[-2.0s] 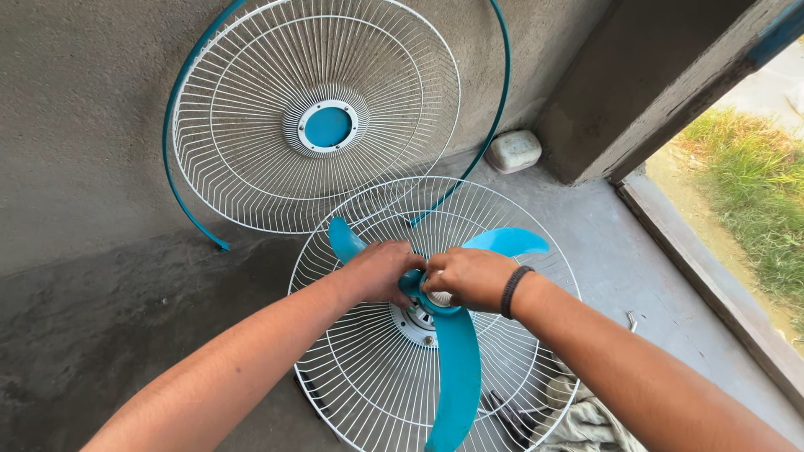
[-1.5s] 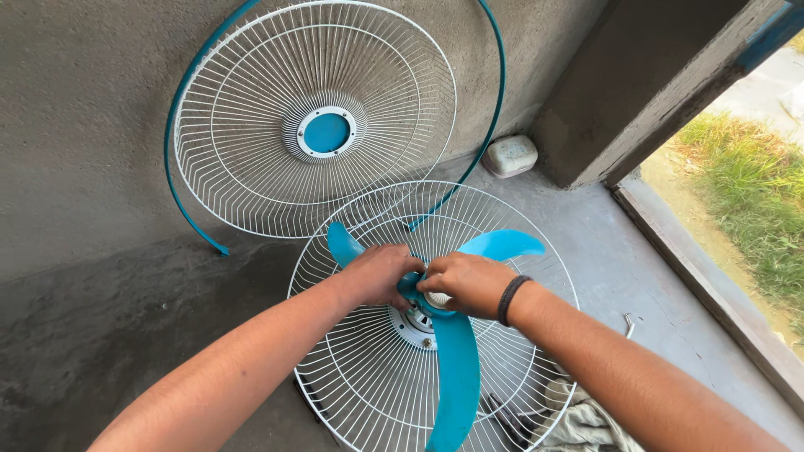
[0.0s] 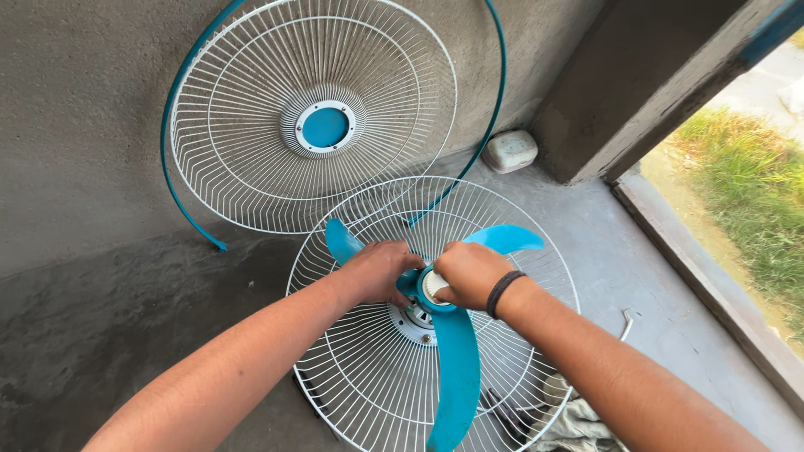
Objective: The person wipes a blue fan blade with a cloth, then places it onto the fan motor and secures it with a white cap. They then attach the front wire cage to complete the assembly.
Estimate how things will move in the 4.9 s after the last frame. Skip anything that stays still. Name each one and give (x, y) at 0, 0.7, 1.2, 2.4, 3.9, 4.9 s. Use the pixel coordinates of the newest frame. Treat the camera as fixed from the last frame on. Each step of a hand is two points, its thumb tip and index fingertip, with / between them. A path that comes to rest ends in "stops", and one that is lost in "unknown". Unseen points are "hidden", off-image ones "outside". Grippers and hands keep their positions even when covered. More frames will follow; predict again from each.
right hand: (440, 299)/(444, 278) (442, 301)/(443, 276) (458, 299)/(426, 282) (452, 306)/(428, 278) (453, 305)/(426, 289) (457, 298)/(427, 283)

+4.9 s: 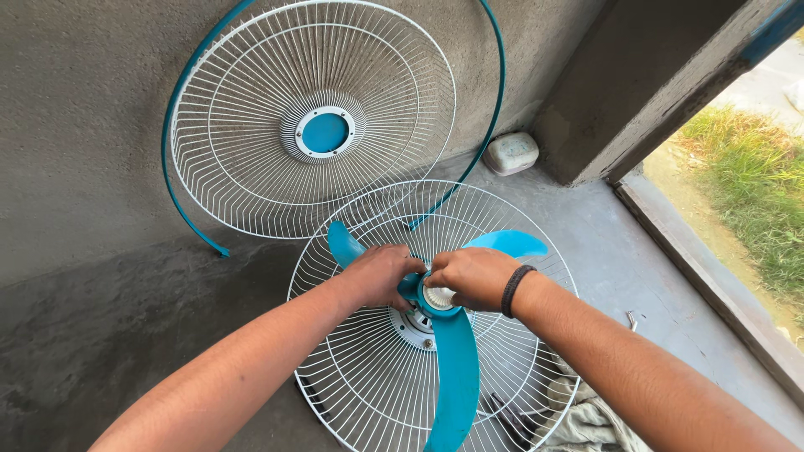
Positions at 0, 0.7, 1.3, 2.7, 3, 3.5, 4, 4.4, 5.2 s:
right hand: (457, 301)/(428, 286) (453, 304)/(425, 288) (450, 294)/(427, 293) (441, 301)/(433, 289) (448, 293)/(427, 296) (451, 304)/(427, 293) (451, 303)/(441, 289) (449, 291)/(435, 291) (457, 301)/(433, 296)

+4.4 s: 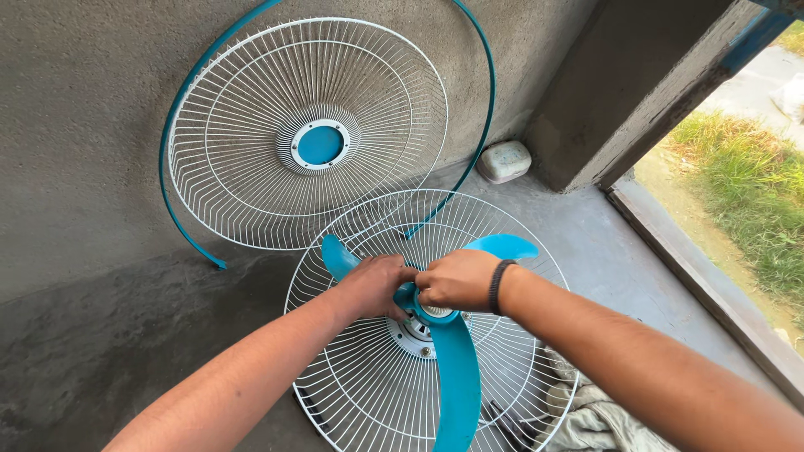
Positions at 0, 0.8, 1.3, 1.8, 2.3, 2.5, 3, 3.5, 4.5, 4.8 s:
right hand: (446, 298)/(433, 299) (454, 308)/(430, 304) (445, 315)/(437, 291) (435, 318)/(448, 291) (444, 317)/(422, 273) (442, 319)/(410, 272) (430, 320)/(419, 267) (426, 312)/(426, 267) stops

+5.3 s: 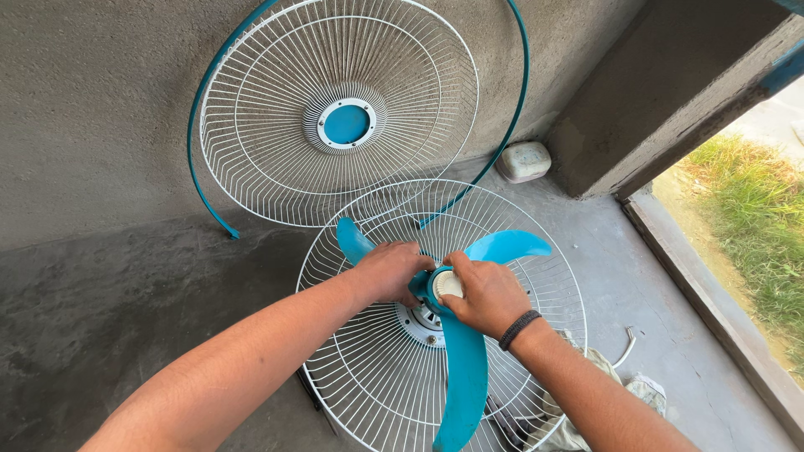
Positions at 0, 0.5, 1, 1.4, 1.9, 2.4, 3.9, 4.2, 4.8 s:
fan motor with rear wire cage: (427, 324) (427, 324) (427, 324) (427, 324) (427, 324) (427, 324) (439, 323) (437, 321) (443, 318)
left hand: (414, 311)/(432, 270) (414, 311)/(433, 270) (413, 310)/(432, 270) (414, 310)/(432, 270) (412, 310)/(432, 270) (413, 310)/(435, 269) (308, 282)/(315, 282) (307, 293)/(312, 280) (313, 287)/(321, 291)
right hand: (441, 297)/(447, 265) (440, 295)/(450, 267) (440, 294)/(453, 268) (438, 294)/(452, 266) (437, 290)/(452, 267) (447, 296)/(463, 266) (515, 275)/(518, 253) (517, 300)/(532, 293) (506, 247)/(490, 220)

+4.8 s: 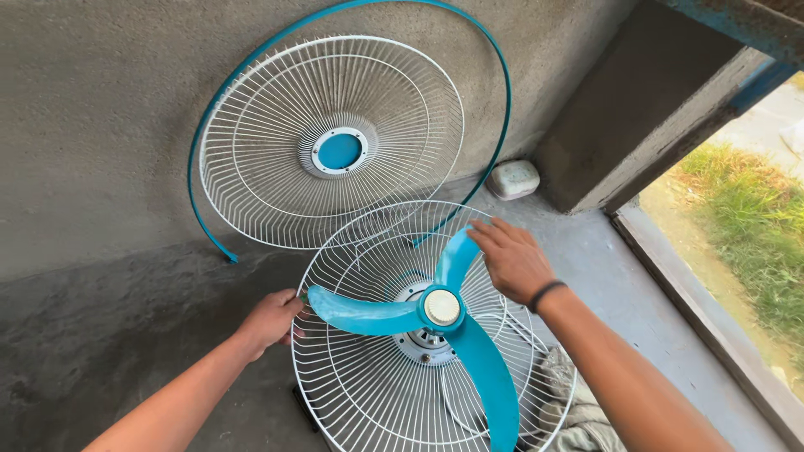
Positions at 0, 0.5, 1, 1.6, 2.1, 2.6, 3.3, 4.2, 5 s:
left hand: (300, 303)/(309, 307) (300, 302)/(308, 301) (302, 304)/(310, 302) (303, 302)/(311, 300) (304, 301)/(312, 308) (302, 302)/(308, 299) (310, 302)/(318, 308) (302, 265)/(317, 285) (336, 229)/(339, 251)
right hand: (485, 259)/(469, 233) (496, 397)/(489, 401) (495, 256)/(476, 244) (447, 350)/(434, 337) (484, 261)/(452, 240) (514, 409)/(494, 422) (489, 320)/(474, 287) (557, 312)/(543, 320) (556, 371)/(536, 370)

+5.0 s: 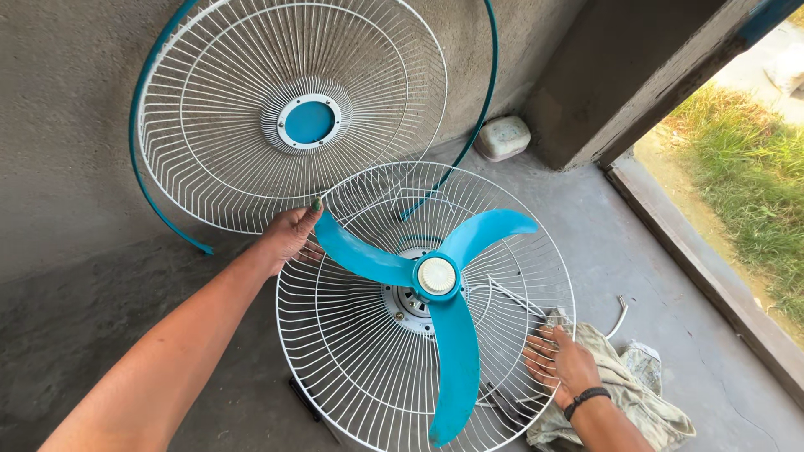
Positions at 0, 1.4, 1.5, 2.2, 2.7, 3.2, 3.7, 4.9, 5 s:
front wire cage with blue center: (309, 122) (309, 122) (310, 115) (302, 121) (350, 51) (698, 45) (753, 240) (792, 297) outside
beige cloth: (616, 390) (616, 390) (616, 390) (616, 390) (616, 390) (601, 425) outside (723, 374) outside
left hand: (316, 204)/(322, 228) (179, 108)/(127, 65) (173, 110)/(133, 72) (166, 110)/(140, 92) (116, 2)/outside outside (754, 152)/(764, 131) outside outside
right hand: (559, 330)/(538, 332) (453, 73)/(476, 17) (422, 38)/outside (355, 3)/outside outside (591, 407)/(636, 371) (728, 402)/(764, 381) (708, 367)/(731, 341) (785, 297)/outside

